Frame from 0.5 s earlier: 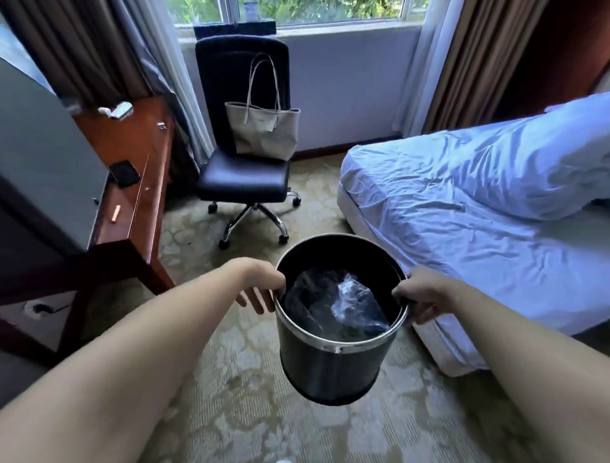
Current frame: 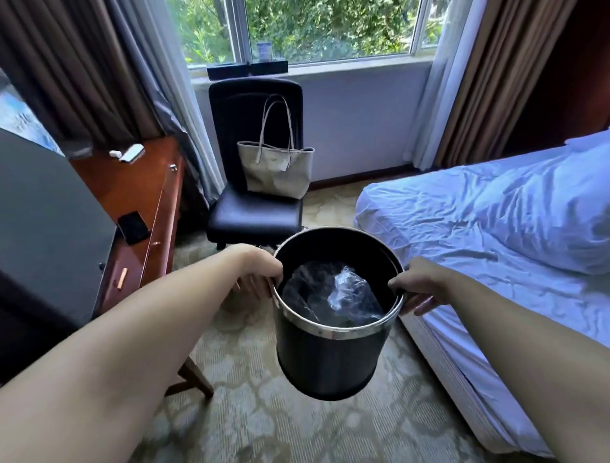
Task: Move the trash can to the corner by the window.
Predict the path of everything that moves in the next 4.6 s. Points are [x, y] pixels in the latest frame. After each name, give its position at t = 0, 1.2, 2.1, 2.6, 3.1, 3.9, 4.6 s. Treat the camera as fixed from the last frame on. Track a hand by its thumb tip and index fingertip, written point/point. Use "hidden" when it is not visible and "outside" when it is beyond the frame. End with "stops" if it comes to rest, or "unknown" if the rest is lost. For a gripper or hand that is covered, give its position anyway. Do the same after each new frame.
black trash can with silver rim: [334, 313] [345, 151] [361, 112] [367, 101] [367, 88] [391, 78] [410, 68]
left hand: [276, 286]/[277, 296] [313, 131]/[315, 136] [338, 95]/[340, 99] [347, 84]/[347, 91] [351, 73]/[351, 80] [377, 62]/[378, 68] [402, 53]/[403, 60]
right hand: [392, 289]/[393, 291] [382, 135]/[381, 141] [393, 101]/[391, 108] [397, 88]/[395, 96] [394, 79]/[392, 87] [416, 72]/[415, 74] [432, 65]/[432, 66]

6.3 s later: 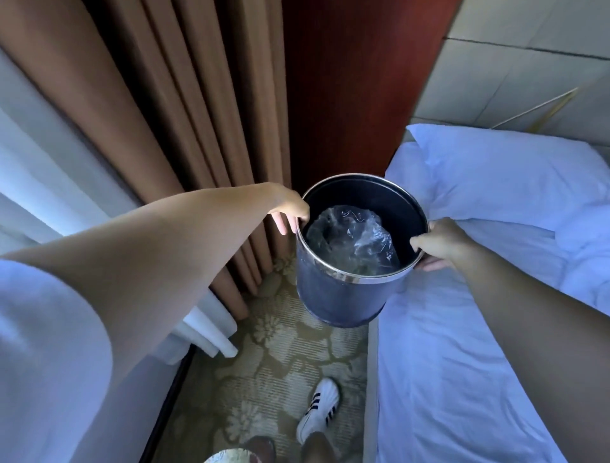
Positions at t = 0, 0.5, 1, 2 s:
black trash can with silver rim: [356, 250] [346, 234] [329, 258] [322, 276]
right hand: [417, 249]/[410, 244] [385, 238]/[380, 235] [355, 265]/[353, 263] [342, 278]/[344, 275]

